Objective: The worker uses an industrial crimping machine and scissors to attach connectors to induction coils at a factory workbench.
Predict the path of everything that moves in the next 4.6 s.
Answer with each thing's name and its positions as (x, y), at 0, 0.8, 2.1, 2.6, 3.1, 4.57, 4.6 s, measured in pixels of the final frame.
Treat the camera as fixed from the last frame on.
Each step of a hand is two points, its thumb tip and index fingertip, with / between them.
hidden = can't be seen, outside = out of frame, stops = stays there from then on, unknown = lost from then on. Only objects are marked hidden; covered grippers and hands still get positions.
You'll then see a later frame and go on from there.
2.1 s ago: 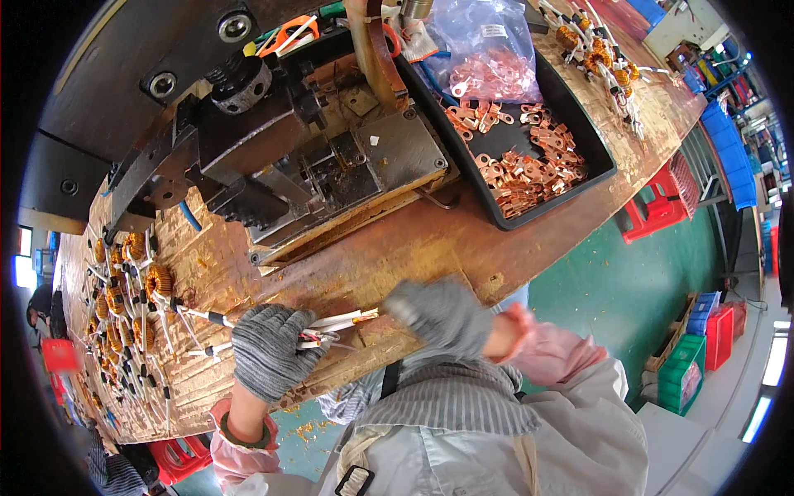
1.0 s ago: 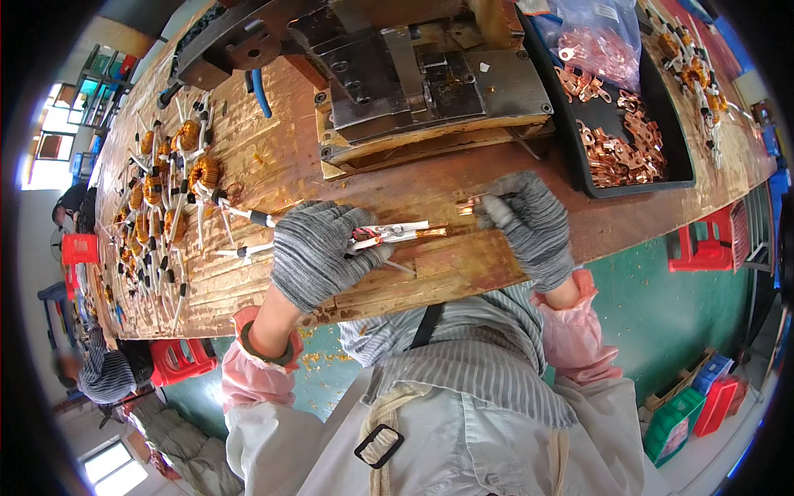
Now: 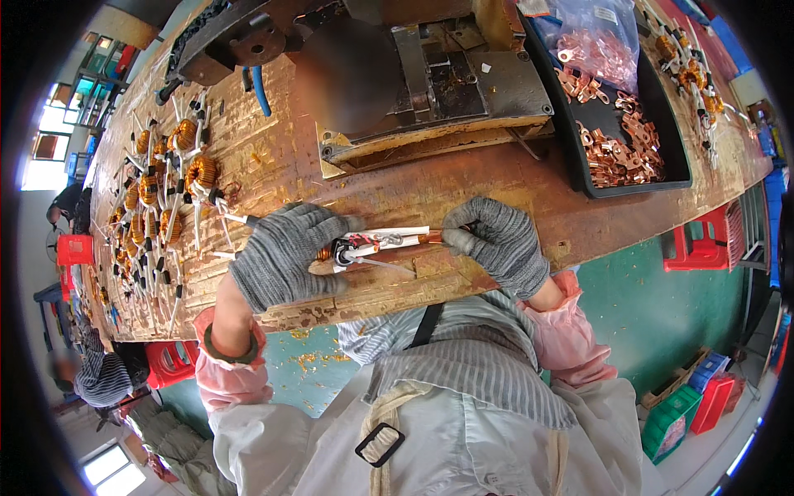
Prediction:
copper toroidal coil with white leads: (323, 254) (289, 239) (266, 140) (268, 137) (267, 139) (394, 279) (399, 278)
copper ring terminal: (437, 236) (421, 201) (420, 91) (409, 92) (409, 91) (470, 248) (477, 247)
left hand: (349, 281)/(354, 225) (315, 239)/(336, 203) (276, 158)/(293, 118) (277, 157)/(288, 117) (275, 156)/(289, 119) (393, 307)/(390, 277) (402, 307)/(399, 276)
right hand: (445, 239)/(449, 229) (442, 199)/(440, 189) (442, 79)/(423, 71) (465, 62)/(452, 52) (552, 53)/(551, 42) (432, 296)/(425, 273) (441, 298)/(432, 276)

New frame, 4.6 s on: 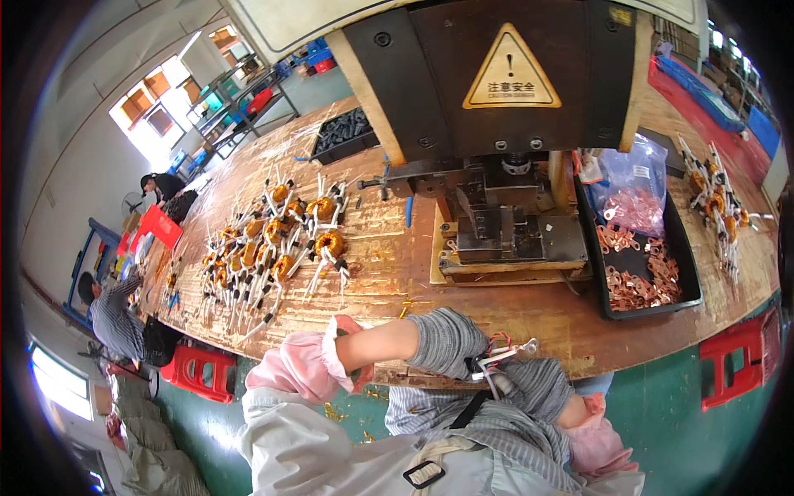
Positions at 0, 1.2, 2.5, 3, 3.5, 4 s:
copper toroidal coil with white leads: (471, 357) (759, 249) hidden hidden hidden hidden
copper toroidal coil with white leads: (329, 244) (329, 244) (329, 249) (378, 285) (381, 291) (341, 290)
left hand: (468, 375)/(471, 356) (455, 365)/(471, 343) (340, 262)/(320, 255) (379, 302)/(370, 298) (398, 298)/(379, 275) (322, 298)/(338, 277)
right hand: (497, 378)/(494, 364) (756, 269)/(753, 276) (688, 320)/(692, 314) stops

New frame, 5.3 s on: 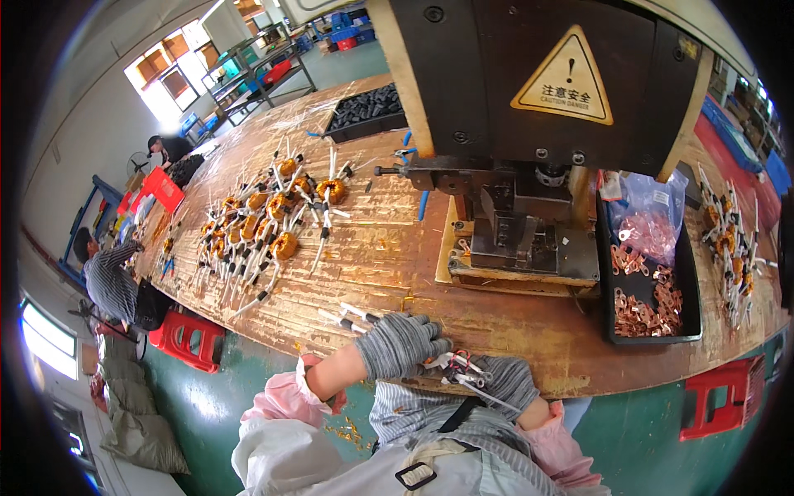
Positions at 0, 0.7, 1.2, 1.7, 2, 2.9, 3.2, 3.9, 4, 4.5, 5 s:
copper ring terminal: hidden hidden hidden hidden hidden (537, 345) (510, 346) (512, 361) stops
left hand: (425, 367)/(443, 344) (432, 367)/(450, 346) (434, 365)/(443, 338) (428, 364)/(436, 337) (434, 370)/(445, 340) (442, 363)/(450, 338) (438, 361)/(444, 336) (447, 359)/(457, 335) (444, 353)/(449, 338) (436, 376)/(451, 355) (438, 372)/(451, 360)
right hand: (464, 381)/(462, 356) (465, 364)/(467, 352) (467, 365)/(473, 359) (623, 286)/(624, 281) (638, 270)/(645, 261) (543, 350)/(541, 336) (518, 353)/(512, 339) (511, 366)/(510, 354) (508, 362)/(508, 351) (513, 363)/(508, 353) (521, 356)/(510, 350)

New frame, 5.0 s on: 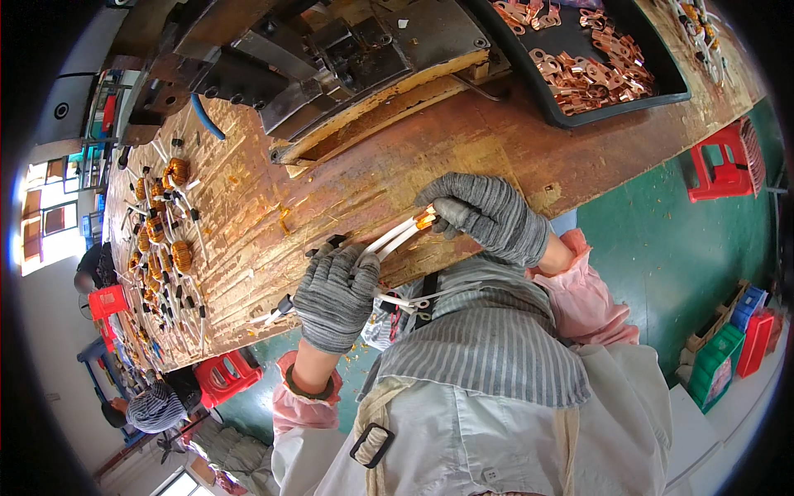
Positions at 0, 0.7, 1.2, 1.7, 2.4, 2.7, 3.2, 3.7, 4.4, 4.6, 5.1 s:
copper toroidal coil with white leads: (341, 279) (330, 254) (331, 250) (336, 251) (337, 243) (333, 254) (337, 232) (321, 226) stops
copper ring terminal: (431, 215) (366, 155) stops
red-handled scissors: outside outside outside outside (661, 136) (649, 138) (559, 202) (450, 185) (448, 183) (449, 180) (445, 188)
left hand: (366, 277)/(367, 255) (363, 251)/(358, 229) (366, 255)/(357, 229) (364, 249)/(358, 223) (368, 254)/(374, 217) (371, 261)/(368, 218) (378, 204)/(371, 192) (362, 189)/(358, 169) stops
right hand: (441, 207)/(425, 206) (507, 31)/(503, 14) outside (688, 13)/(670, 16) (679, 175)/(646, 176) (633, 139)/(632, 138) (557, 203)/(577, 165) (478, 201)/(490, 153) (472, 203)/(482, 154) (471, 197)/(479, 154) (463, 211)/(468, 167)

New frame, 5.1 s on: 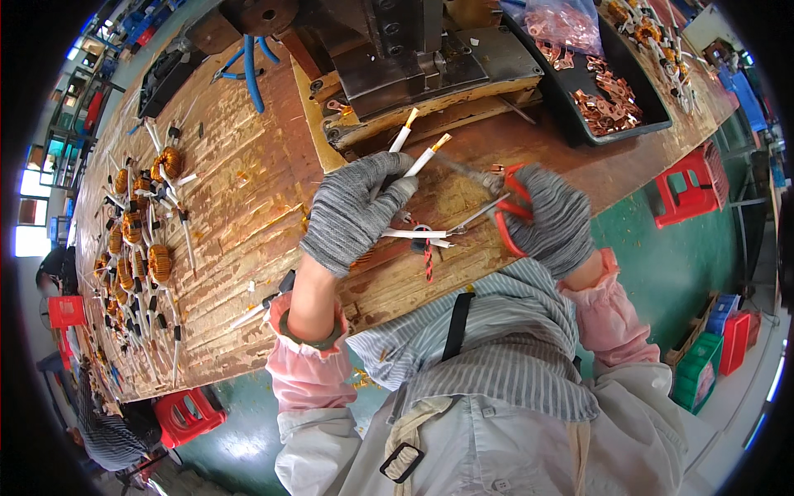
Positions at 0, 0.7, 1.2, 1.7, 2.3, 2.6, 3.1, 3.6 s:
right hand: (498, 221)/(507, 177) (509, 199)/(521, 160) (495, 199)/(512, 169) (487, 208)/(511, 174) (491, 201)/(517, 163) (486, 200)/(512, 167) (489, 199)/(513, 167) (495, 202)/(516, 171)

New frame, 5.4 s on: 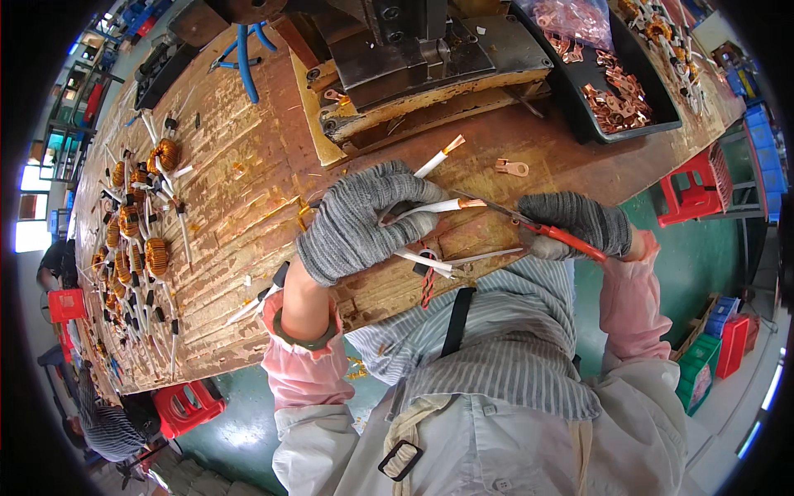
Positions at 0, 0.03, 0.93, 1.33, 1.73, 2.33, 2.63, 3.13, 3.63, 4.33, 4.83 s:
red-handled scissors: (536, 227) (535, 226) (494, 215) (544, 203) (532, 214) (522, 205) (523, 207) (536, 195) (532, 210) (520, 209) (523, 210)
right hand: (539, 250)/(518, 206) (540, 249)/(518, 206) (467, 247)/(471, 221) (543, 216)/(555, 168) (538, 234)/(532, 182) (525, 214)/(519, 173) (526, 209)/(521, 178) (516, 215)/(532, 171) (528, 225)/(532, 182) (518, 217)/(520, 182) (524, 212)/(524, 181)

